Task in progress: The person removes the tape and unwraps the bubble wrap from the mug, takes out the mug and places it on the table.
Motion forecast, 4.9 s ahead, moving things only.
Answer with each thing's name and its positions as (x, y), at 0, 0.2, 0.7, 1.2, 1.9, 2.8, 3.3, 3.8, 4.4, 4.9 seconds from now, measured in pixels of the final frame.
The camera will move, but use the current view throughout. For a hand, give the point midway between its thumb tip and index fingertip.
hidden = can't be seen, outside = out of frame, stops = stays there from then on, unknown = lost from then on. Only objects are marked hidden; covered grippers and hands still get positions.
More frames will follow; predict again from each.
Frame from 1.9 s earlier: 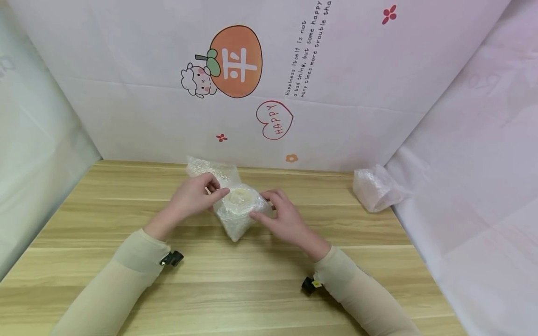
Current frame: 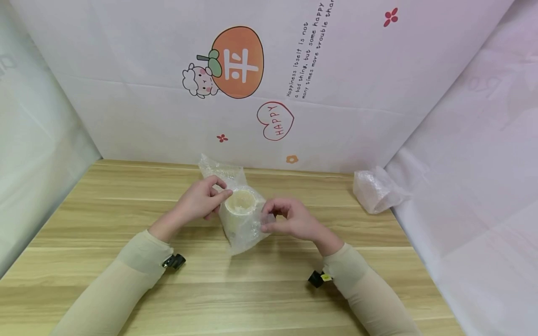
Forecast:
clear bubble wrap sheet: (241, 217) (242, 223) (246, 229) (247, 230) (250, 233) (248, 240) stops
right hand: (268, 226) (270, 235) (273, 262) (282, 278) (274, 204) (266, 207) (263, 205) (262, 206) stops

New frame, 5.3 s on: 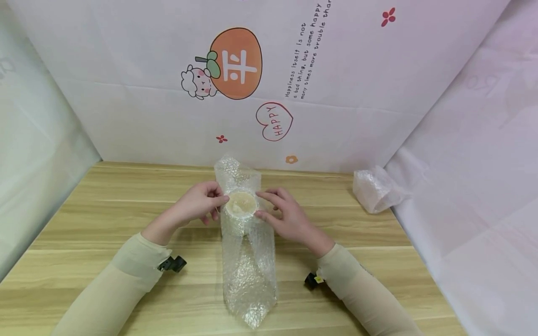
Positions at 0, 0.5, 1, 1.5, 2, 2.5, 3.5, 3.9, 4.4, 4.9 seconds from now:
left hand: (230, 202) (231, 204) (231, 205) (231, 205) (231, 205) (231, 205) (231, 205) (231, 205) (232, 201) (249, 214)
right hand: (261, 205) (260, 213) (266, 209) (275, 207) (272, 201) (292, 186) (311, 211) (280, 210) (270, 226) (269, 227)

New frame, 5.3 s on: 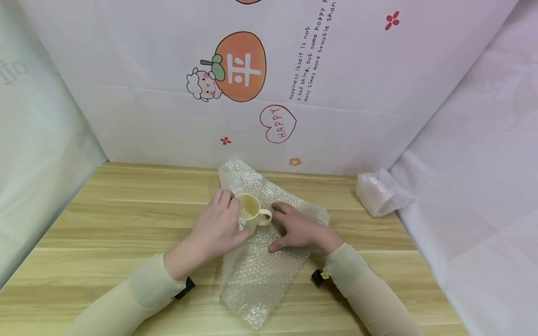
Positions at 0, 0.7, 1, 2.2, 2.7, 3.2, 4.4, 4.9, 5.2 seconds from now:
pale yellow mug: (249, 213) (249, 213) (249, 213) (249, 213) (249, 213) (249, 213) (244, 216) (220, 200) (188, 184)
clear bubble wrap sheet: (257, 243) (252, 243) (248, 243) (246, 242) (245, 242) stops
left hand: (249, 218) (210, 206) (198, 204) (179, 229) (191, 235) (233, 207) (252, 212) (227, 196) (195, 179)

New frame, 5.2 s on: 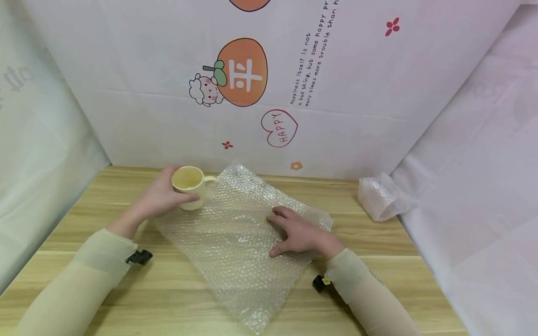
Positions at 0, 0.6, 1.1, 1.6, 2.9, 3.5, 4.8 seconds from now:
pale yellow mug: (190, 188) (138, 176) (124, 178) (122, 179) stops
clear bubble wrap sheet: (245, 241) (245, 241) (245, 241) (245, 241) (245, 241) (244, 241) (202, 238)
left hand: (197, 183) (142, 170) (128, 172) (128, 174) (229, 218) (226, 238) (182, 244)

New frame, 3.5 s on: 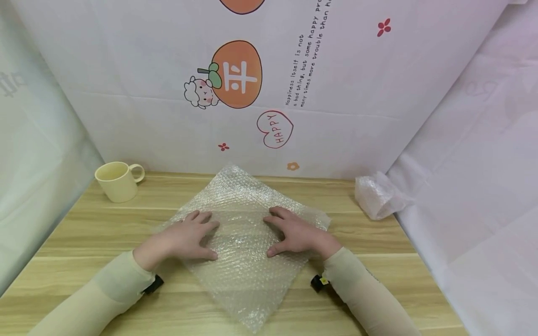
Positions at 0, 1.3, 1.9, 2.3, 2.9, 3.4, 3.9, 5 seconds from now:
clear bubble wrap sheet: (241, 242) (199, 239) (184, 238) (180, 238) stops
whitish bubble-wrapped bundle: (377, 196) (377, 196) (377, 196) (376, 195) (374, 194) (340, 192) (293, 205) (280, 215)
left hand: (224, 239) (179, 247) (168, 248) (162, 249) (176, 236) (209, 218) (240, 219) (286, 204)
right hand: (270, 235) (323, 186) (374, 174) (382, 183) (379, 183) (345, 181) (296, 196) (285, 211)

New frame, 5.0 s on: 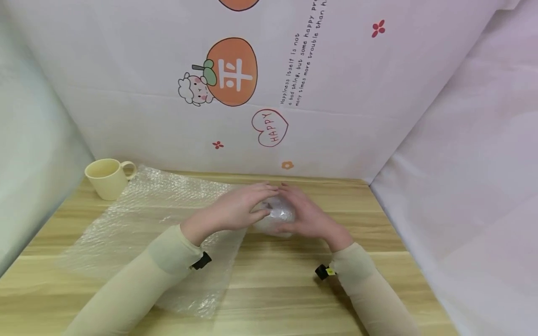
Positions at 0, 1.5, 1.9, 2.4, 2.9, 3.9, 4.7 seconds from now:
whitish bubble-wrapped bundle: (274, 214) (271, 211) (271, 211) (271, 206) stops
right hand: (279, 210) (287, 212) (288, 213) (292, 212) (286, 214) (286, 208) (287, 207)

